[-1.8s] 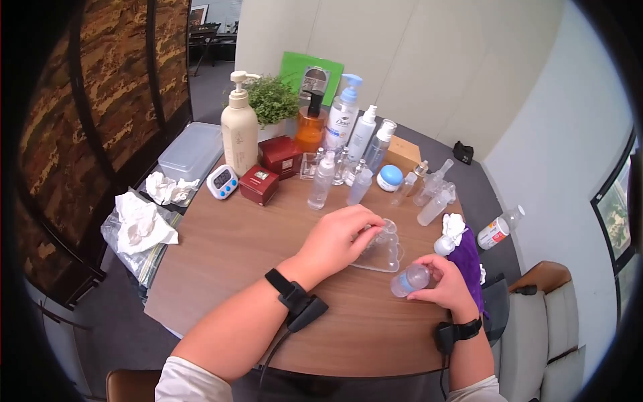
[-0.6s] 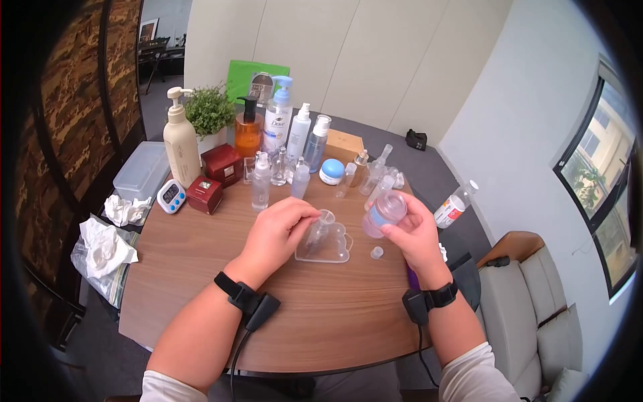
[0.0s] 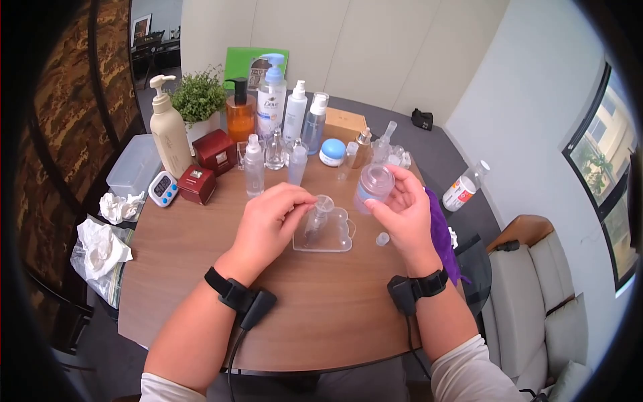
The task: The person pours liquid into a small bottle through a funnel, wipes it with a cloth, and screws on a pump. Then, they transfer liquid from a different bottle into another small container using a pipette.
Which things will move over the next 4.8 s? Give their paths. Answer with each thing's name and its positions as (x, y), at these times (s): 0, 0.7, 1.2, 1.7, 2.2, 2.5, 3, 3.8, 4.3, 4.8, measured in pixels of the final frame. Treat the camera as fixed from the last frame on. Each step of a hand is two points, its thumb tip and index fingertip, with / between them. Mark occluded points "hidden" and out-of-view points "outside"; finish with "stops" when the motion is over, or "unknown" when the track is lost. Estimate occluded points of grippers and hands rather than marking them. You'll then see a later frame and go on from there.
clear bottle with blue label: (373, 189) (363, 198) (357, 200) stops
right hand: (366, 203)/(380, 167) (354, 216)/(368, 178) (350, 217)/(362, 179) stops

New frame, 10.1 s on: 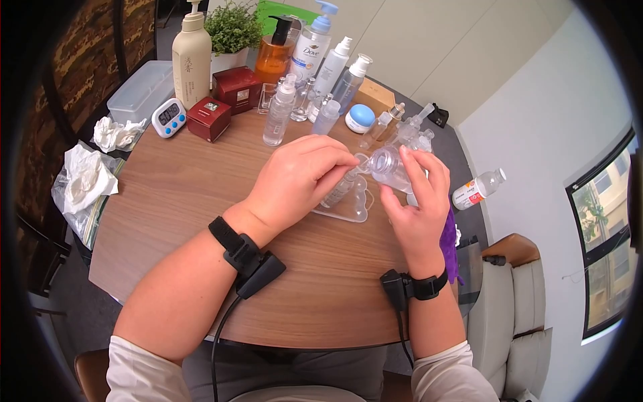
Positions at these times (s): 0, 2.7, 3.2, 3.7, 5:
clear bottle with blue label: (392, 169) (392, 169) (392, 169) (392, 170) (398, 229)
left hand: (344, 166)/(351, 158) (346, 166)/(352, 159) (345, 167)/(351, 159) (345, 167)/(351, 159) (320, 146)/(317, 144)
right hand: (386, 187)/(400, 150) (387, 187)/(398, 150) (386, 186)/(399, 150) (382, 187)/(402, 150) (390, 239)/(423, 193)

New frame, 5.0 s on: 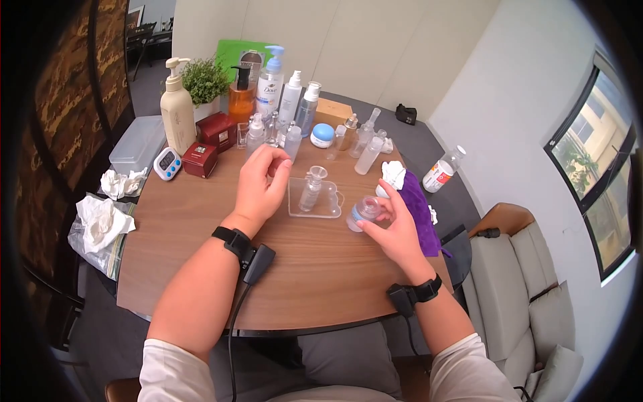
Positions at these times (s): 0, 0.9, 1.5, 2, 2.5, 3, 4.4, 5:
clear bottle with blue label: (365, 214) (373, 203) (423, 205) (424, 210) (424, 206) (422, 204) (426, 209) (428, 216)
left hand: (287, 163)/(285, 162) (282, 160)/(281, 161) (283, 161)/(281, 162) (279, 161)/(279, 163) (278, 160)/(280, 161) (270, 161)/(273, 163) (276, 159)/(276, 161) (278, 159)/(276, 160)
right hand: (359, 223)/(380, 181) (371, 211)/(390, 172) (421, 211)/(436, 183) (426, 218)/(436, 183) (425, 217)/(432, 180) (427, 217)/(425, 178) (421, 217)/(434, 206) (423, 224)/(433, 210)

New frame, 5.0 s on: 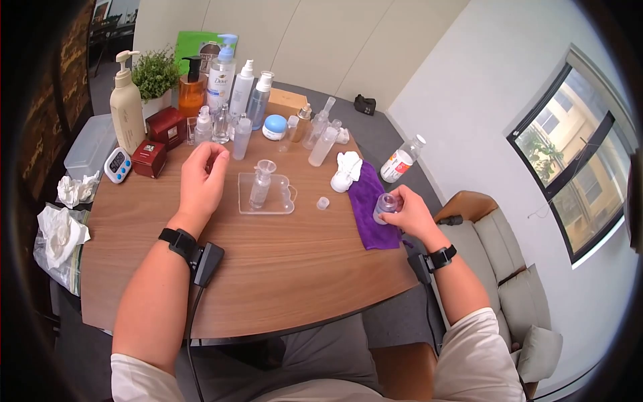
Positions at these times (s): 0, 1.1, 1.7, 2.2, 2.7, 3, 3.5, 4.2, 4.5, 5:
clear bottle with blue label: (387, 208) (279, 179) stops
crumpled white tissue: (350, 165) (350, 165) (350, 165) (348, 163) (339, 230) (301, 221) (298, 225) (335, 201) (329, 177) (301, 191)
right hand: (382, 216)/(392, 202) (276, 189)/(280, 161) (383, 188)/(384, 181) (357, 173)/(358, 168) (354, 235)/(352, 234) (320, 228)/(320, 223) (300, 251)/(297, 221) (347, 210)/(336, 203) (339, 197)/(335, 185) (309, 213)/(302, 207)

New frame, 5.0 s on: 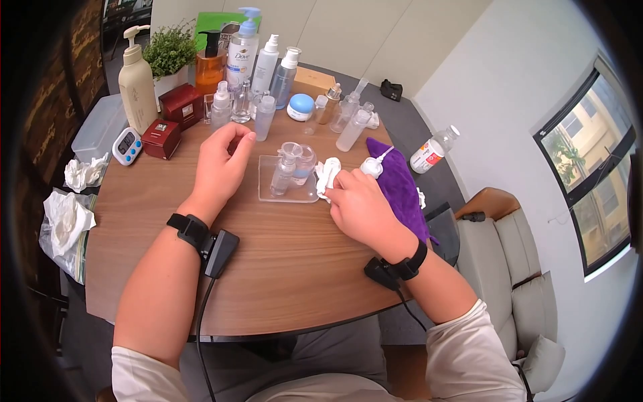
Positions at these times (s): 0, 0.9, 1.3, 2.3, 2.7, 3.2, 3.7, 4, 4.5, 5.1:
crumpled white tissue: (328, 178) (329, 180) (328, 185) (340, 215) (357, 221) (377, 216) (363, 191) (350, 220) (352, 224) (347, 232)
right hand: (335, 202)/(328, 196) (333, 205)/(328, 204) (329, 213)/(325, 210) (328, 289)/(334, 223) (351, 291)/(352, 231) (368, 294)/(366, 232) (354, 279)/(354, 211) (330, 300)/(332, 229) (330, 305)/(342, 231) (324, 294)/(339, 226)

